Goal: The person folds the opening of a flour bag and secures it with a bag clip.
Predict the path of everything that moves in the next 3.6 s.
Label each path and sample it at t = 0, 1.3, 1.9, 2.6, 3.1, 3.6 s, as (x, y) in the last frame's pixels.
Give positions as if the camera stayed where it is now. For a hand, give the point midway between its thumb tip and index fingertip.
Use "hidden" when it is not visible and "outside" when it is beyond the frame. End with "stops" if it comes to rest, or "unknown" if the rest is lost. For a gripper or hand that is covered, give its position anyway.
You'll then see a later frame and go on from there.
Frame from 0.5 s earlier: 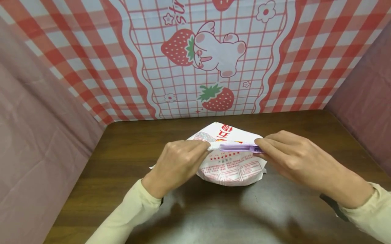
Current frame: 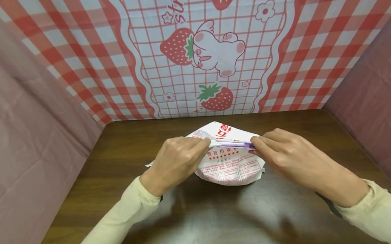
purple bag clip: (242, 144) (248, 144) (248, 139) (243, 161) (246, 156) (246, 156)
left hand: (210, 148) (214, 146) (203, 145) (210, 170) (182, 154) (187, 171)
right hand: (259, 146) (253, 145) (251, 143) (259, 165) (272, 153) (263, 174)

